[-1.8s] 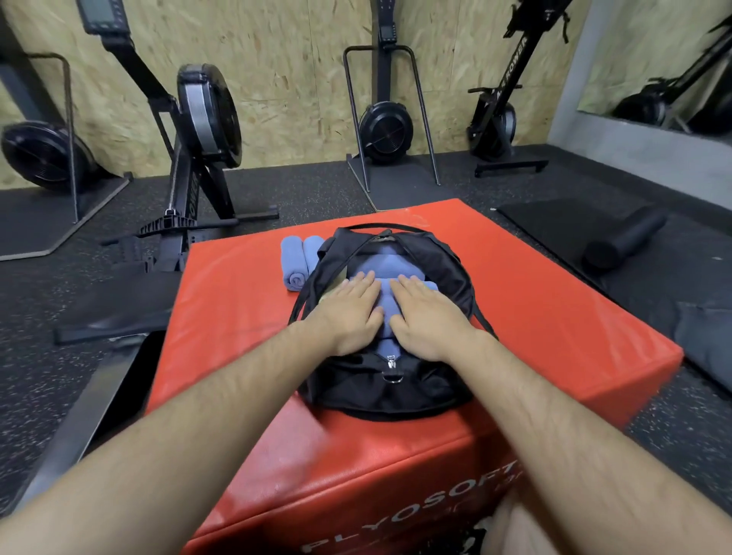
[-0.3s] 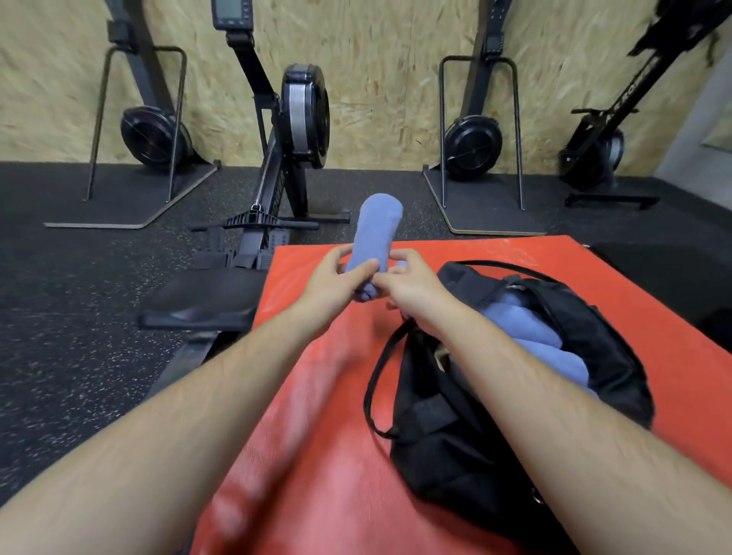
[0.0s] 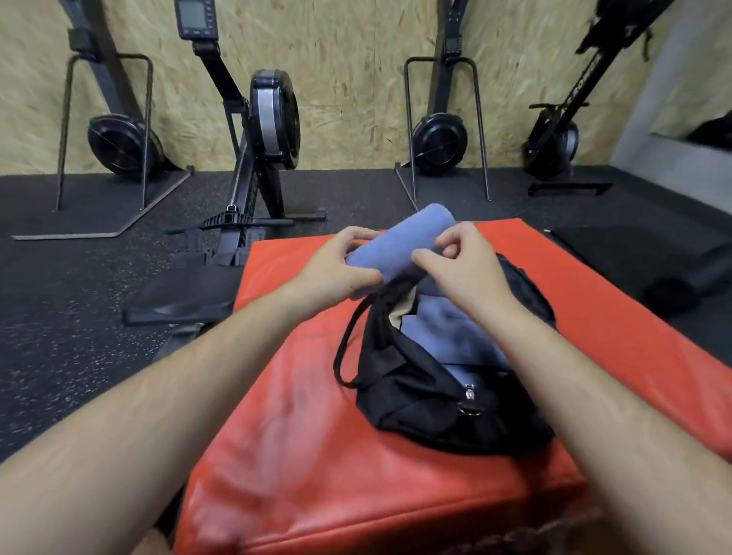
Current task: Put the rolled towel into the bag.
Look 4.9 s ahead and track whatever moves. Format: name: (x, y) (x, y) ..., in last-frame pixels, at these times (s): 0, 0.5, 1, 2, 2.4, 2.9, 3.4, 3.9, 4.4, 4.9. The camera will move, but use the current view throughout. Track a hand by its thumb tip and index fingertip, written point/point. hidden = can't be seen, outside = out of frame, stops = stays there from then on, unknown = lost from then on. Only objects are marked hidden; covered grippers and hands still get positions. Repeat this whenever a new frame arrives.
rolled blue towel: (400, 247) (504, 345) (480, 340) (496, 356) (479, 369) stops
rolled blue towel: (372, 264) (372, 264) (372, 264) (372, 264) (372, 264) (372, 264) (370, 262) (356, 223) (474, 257) (482, 295)
left hand: (376, 278)/(380, 243) (471, 363)/(478, 322) (451, 361)/(431, 323) (506, 366)/(504, 341) (491, 343)/(493, 337) (367, 259)/(366, 257) (357, 277)/(358, 267) (366, 237)/(348, 227) (440, 286)/(469, 245) (406, 292)/(396, 302)
right hand: (420, 255)/(436, 249) (532, 375)/(535, 342) (503, 356)/(518, 342) (537, 376)/(539, 363) (533, 352)/(522, 333) (379, 259)/(380, 251) (365, 282)/(372, 265) (357, 247)/(373, 220) (495, 283)/(497, 216) (505, 309)/(505, 280)

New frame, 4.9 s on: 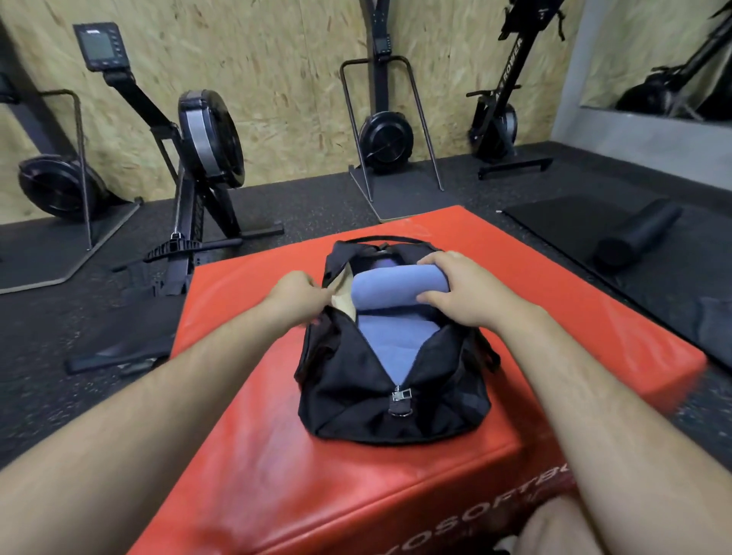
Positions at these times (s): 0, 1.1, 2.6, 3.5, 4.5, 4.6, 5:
black duffel bag: (395, 343) (391, 341) (331, 342) (328, 351) (317, 346) (317, 348) (319, 342)
rolled blue towel: (399, 286) (407, 302) hidden hidden hidden hidden hidden
left hand: (326, 296)/(318, 307) (402, 301)/(400, 284) (320, 294)/(333, 283) (291, 317)/(299, 301) (175, 377)/(169, 396) (175, 376)/(169, 394) (202, 389)/(199, 378)
right hand: (420, 297)/(418, 269) (466, 316)/(480, 288) (329, 327)/(356, 296) (302, 312)/(314, 316) (184, 401)/(190, 380) (179, 400)/(191, 387) (190, 371)/(206, 373)

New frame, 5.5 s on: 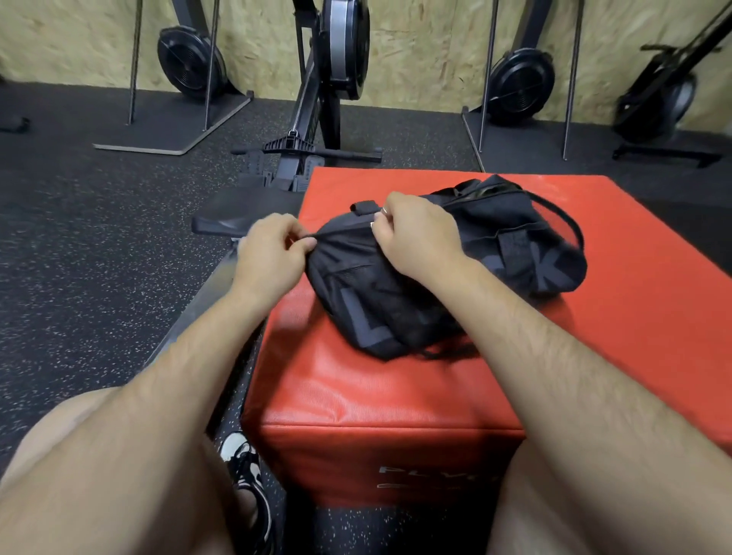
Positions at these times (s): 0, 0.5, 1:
black duffel bag: (444, 266) (430, 275) (398, 271)
left hand: (312, 242)/(305, 245) (338, 223)/(344, 221) (411, 209)/(415, 209)
right hand: (383, 210)/(392, 219) (388, 199)/(398, 207) (426, 186)/(432, 192)

